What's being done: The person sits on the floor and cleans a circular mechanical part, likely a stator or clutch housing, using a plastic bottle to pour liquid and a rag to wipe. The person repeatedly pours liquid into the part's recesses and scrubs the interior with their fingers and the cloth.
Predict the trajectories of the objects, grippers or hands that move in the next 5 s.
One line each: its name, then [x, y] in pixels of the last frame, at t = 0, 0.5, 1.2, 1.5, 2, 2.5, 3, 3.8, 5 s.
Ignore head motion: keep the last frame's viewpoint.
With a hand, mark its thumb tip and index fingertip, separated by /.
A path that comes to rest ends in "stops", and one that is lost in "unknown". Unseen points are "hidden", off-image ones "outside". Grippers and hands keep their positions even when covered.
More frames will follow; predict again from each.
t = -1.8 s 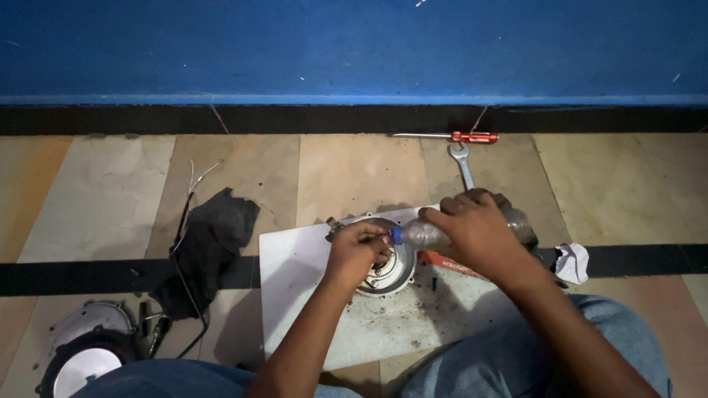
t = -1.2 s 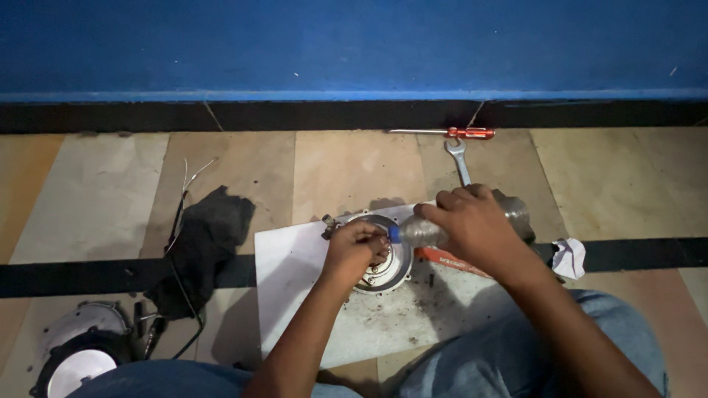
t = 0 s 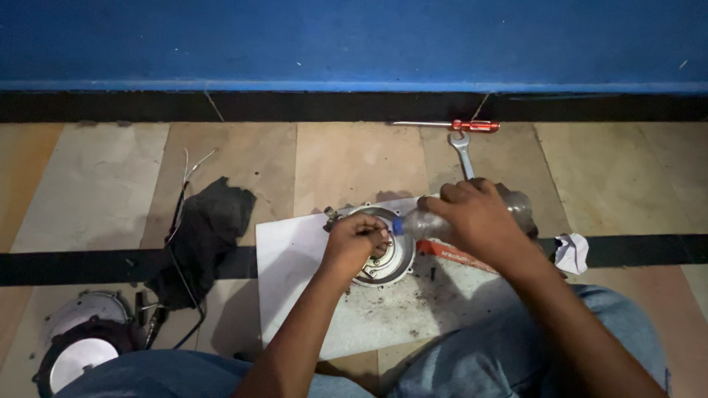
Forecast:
clear plastic bottle with blue cap: [462, 218] [462, 214] [461, 212] [463, 211] [461, 210] [461, 210] [458, 197] [449, 169] [446, 152]
dirty brown rag: [522, 222] [522, 222] [522, 222] [522, 222] [522, 222] [522, 222] [522, 222] [522, 222] [500, 218]
left hand: [386, 232]/[388, 230] [380, 217]/[376, 221] [383, 226]/[385, 225] [383, 230]/[389, 226] [392, 226]/[391, 233] [384, 224]/[386, 223] [380, 226]/[388, 219] [384, 218]/[380, 225] [380, 215]/[384, 213]
right hand: [447, 220]/[426, 206] [440, 228]/[440, 187] [434, 227]/[434, 186] [437, 225]/[435, 185] [434, 227]/[435, 184] [435, 226]/[440, 184] [438, 220]/[453, 180] [436, 173]/[461, 144] [493, 211]/[505, 175]

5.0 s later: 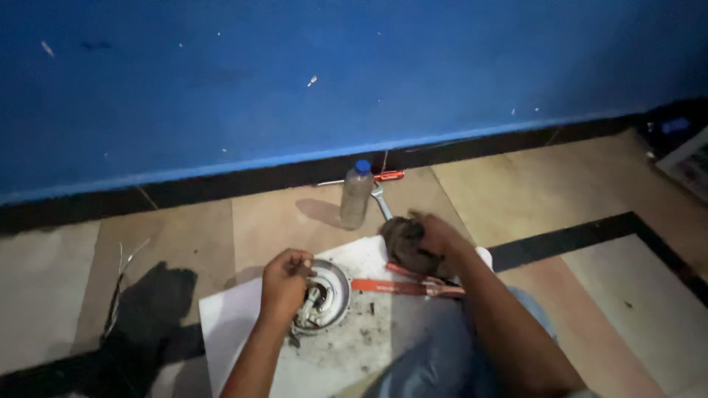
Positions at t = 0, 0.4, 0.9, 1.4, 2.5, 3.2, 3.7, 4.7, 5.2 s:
dirty brown rag: [412, 243] [428, 257] [454, 258] [389, 288] [399, 302] [427, 264] [419, 243] [409, 265] [379, 272]
left hand: [310, 259]/[313, 257] [308, 261]/[311, 259] [313, 270]/[317, 266] [329, 270]/[332, 268] [351, 278]/[351, 283] [435, 272]/[435, 258] [420, 310]/[429, 274] [376, 285]/[378, 276] [337, 258]/[336, 248]
right hand: [411, 238]/[415, 206] [427, 221]/[436, 219] [487, 203]/[481, 208] [414, 250]/[410, 228] [405, 251]/[398, 231] [408, 262]/[402, 249] [412, 244]/[413, 241] [419, 230]/[410, 238] [382, 263]/[380, 264]

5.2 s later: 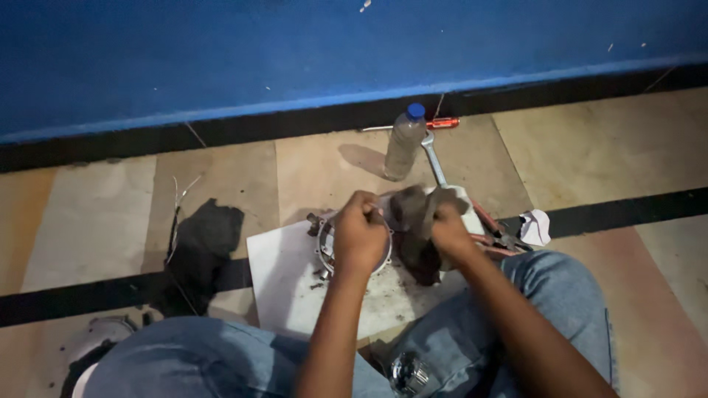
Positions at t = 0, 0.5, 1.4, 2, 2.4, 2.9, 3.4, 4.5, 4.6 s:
dirty brown rag: [420, 228] [409, 232] [395, 231] [404, 237] [396, 231] [403, 230] [404, 229] [402, 236] [403, 235]
left hand: [379, 211]/[378, 201] [384, 216]/[383, 215] [368, 210]/[368, 197] [384, 217]/[391, 177] [375, 216]/[361, 181] [374, 201]/[351, 153] [376, 202]/[358, 153] [377, 207]/[373, 161] [376, 207]/[371, 163]
right hand: [421, 222]/[418, 223] [391, 224]/[393, 227] [386, 220]/[383, 217] [394, 206]/[386, 217] [391, 221]/[382, 212] [403, 206]/[391, 191] [398, 210]/[388, 198] [391, 211]/[384, 212] [389, 212]/[385, 209]

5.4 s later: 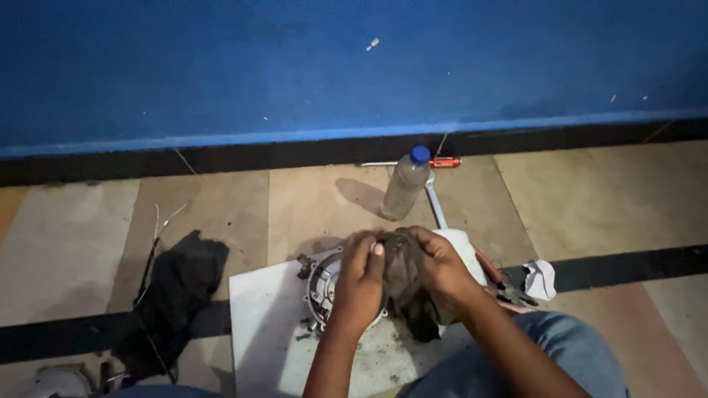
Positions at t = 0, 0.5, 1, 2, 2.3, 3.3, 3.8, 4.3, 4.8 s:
dirty brown rag: [406, 276] [409, 274] [408, 287] [404, 293] [405, 288] [392, 278] [398, 281] stops
left hand: [378, 244]/[378, 226] [378, 239]/[371, 239] [380, 242]/[389, 252] [390, 260]/[384, 265] [394, 259]/[388, 267] [391, 252]/[379, 260] [387, 258]/[382, 254] [383, 256]/[378, 256] [383, 266]/[384, 259]
right hand: [404, 247]/[392, 240] [410, 250]/[398, 246] [413, 246]/[405, 245] [392, 252]/[393, 254] [397, 246]/[397, 250] [396, 253]/[398, 251] [396, 240]/[390, 256] stops

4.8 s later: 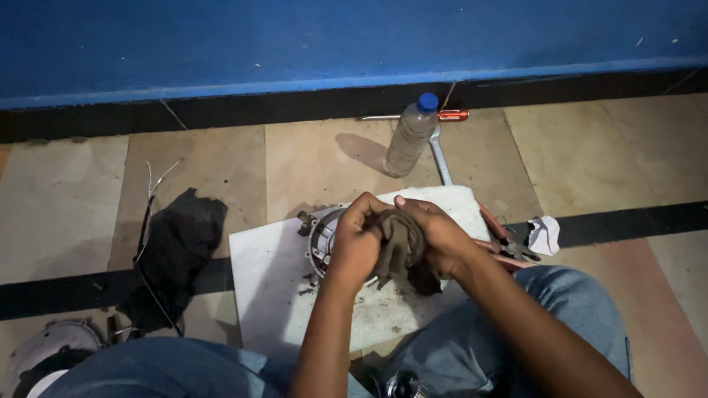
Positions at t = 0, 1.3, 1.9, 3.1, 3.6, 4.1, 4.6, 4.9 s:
dirty brown rag: [402, 245] [403, 245] [403, 247] [417, 238] [413, 238] [414, 233] [421, 240] [420, 244]
left hand: [386, 226]/[388, 218] [387, 216]/[391, 202] [385, 215]/[389, 203] [400, 244]/[406, 198] [401, 238]/[409, 195] [381, 220]/[378, 169] [405, 227]/[410, 186] [406, 226]/[405, 194]
right hand: [400, 199]/[388, 214] [399, 203]/[397, 213] [400, 201]/[399, 211] [415, 188]/[419, 203] [418, 195]/[419, 212] [430, 182]/[428, 204] [418, 190]/[417, 208] [416, 189]/[414, 207]

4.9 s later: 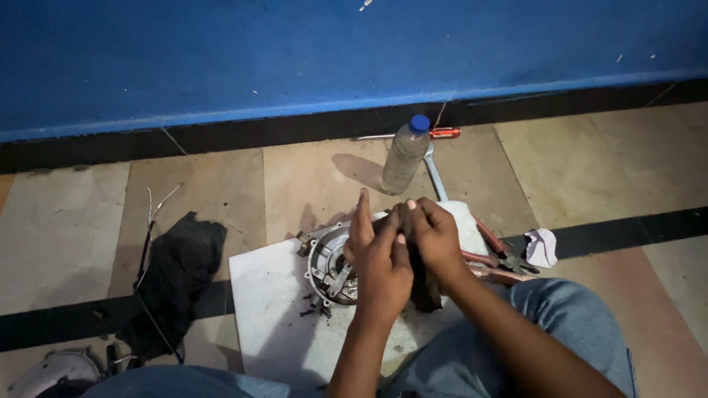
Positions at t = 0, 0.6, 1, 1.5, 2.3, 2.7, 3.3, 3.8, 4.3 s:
dirty brown rag: [417, 259] [412, 257] [406, 274] [403, 257] [401, 259] [399, 262] [394, 264] [403, 260] [405, 262]
left hand: [402, 242]/[400, 210] [403, 244]/[408, 221] [395, 226]/[395, 231] [380, 217]/[373, 215] [363, 213]/[365, 226] [349, 206]/[352, 222] [362, 207]/[373, 227] [387, 227]/[375, 184] [392, 229]/[378, 176]
right hand: [411, 204]/[410, 221] [414, 210]/[412, 230] [398, 217]/[398, 233] [402, 216]/[401, 232] [404, 219]/[405, 227] [399, 227]/[405, 234] [412, 220]/[417, 229] [409, 218]/[414, 230] [409, 221]/[412, 235]

